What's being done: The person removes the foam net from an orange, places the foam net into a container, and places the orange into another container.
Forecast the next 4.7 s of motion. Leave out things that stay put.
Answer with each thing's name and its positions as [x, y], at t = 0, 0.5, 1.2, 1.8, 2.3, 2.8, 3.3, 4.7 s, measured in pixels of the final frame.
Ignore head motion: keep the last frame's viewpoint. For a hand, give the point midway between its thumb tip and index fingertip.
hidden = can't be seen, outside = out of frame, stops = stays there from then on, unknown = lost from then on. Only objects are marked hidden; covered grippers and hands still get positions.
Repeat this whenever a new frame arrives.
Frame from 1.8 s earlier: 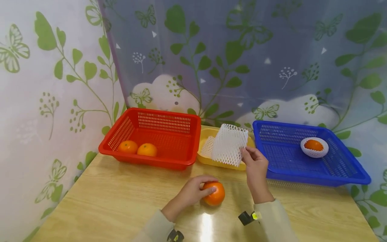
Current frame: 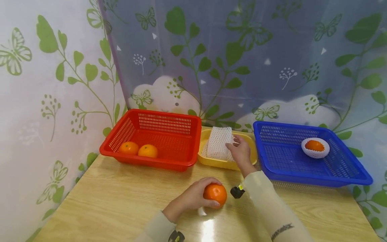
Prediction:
orange: [215, 195] [214, 195] [214, 197] [212, 199] [206, 203] [189, 178] [177, 155] [142, 129]
left hand: [219, 191] [218, 191] [217, 193] [215, 195] [207, 193] [185, 164] [171, 142] [150, 127]
right hand: [229, 138] [213, 140] [195, 150] stops

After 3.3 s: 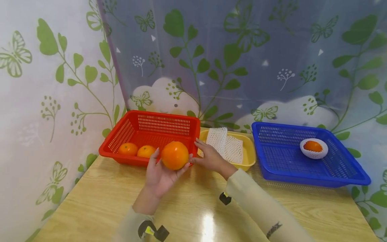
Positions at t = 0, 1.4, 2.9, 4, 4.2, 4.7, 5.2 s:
orange: [175, 155] [141, 130] [147, 138] [146, 138] [145, 138] stops
left hand: [170, 143] [149, 128] [153, 135] [153, 130] [154, 127] [174, 119] [215, 131]

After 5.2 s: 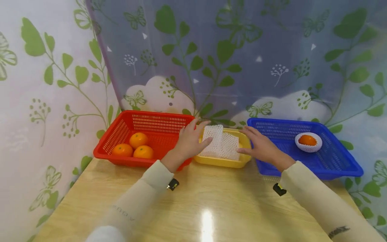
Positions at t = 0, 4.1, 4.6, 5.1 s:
orange: [308, 141] hidden hidden [295, 145]
white foam net: [308, 147] hidden hidden [286, 145]
left hand: [211, 129] [260, 172] stops

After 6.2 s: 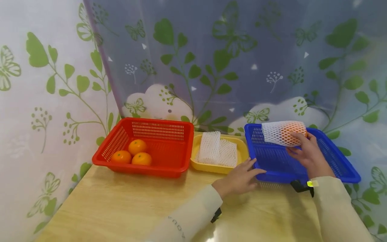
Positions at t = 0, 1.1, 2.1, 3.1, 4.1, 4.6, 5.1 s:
orange: [294, 133] [236, 164] [220, 176] [214, 189] stops
white foam net: [283, 133] [229, 171] [216, 183] [214, 187] stops
left hand: [257, 175] [229, 154] [216, 171] [212, 180] [214, 182] [211, 180] [211, 176]
right hand: [291, 131] [239, 157] [220, 175] [217, 182] [217, 178] [217, 179] [216, 181]

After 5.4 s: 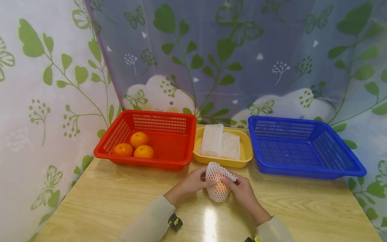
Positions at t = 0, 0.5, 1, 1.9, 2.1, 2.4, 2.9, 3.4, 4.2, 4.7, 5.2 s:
left hand: [216, 172] [216, 173] [213, 173] [216, 176] [216, 177] [215, 179] [214, 181] [215, 180] [216, 178] stops

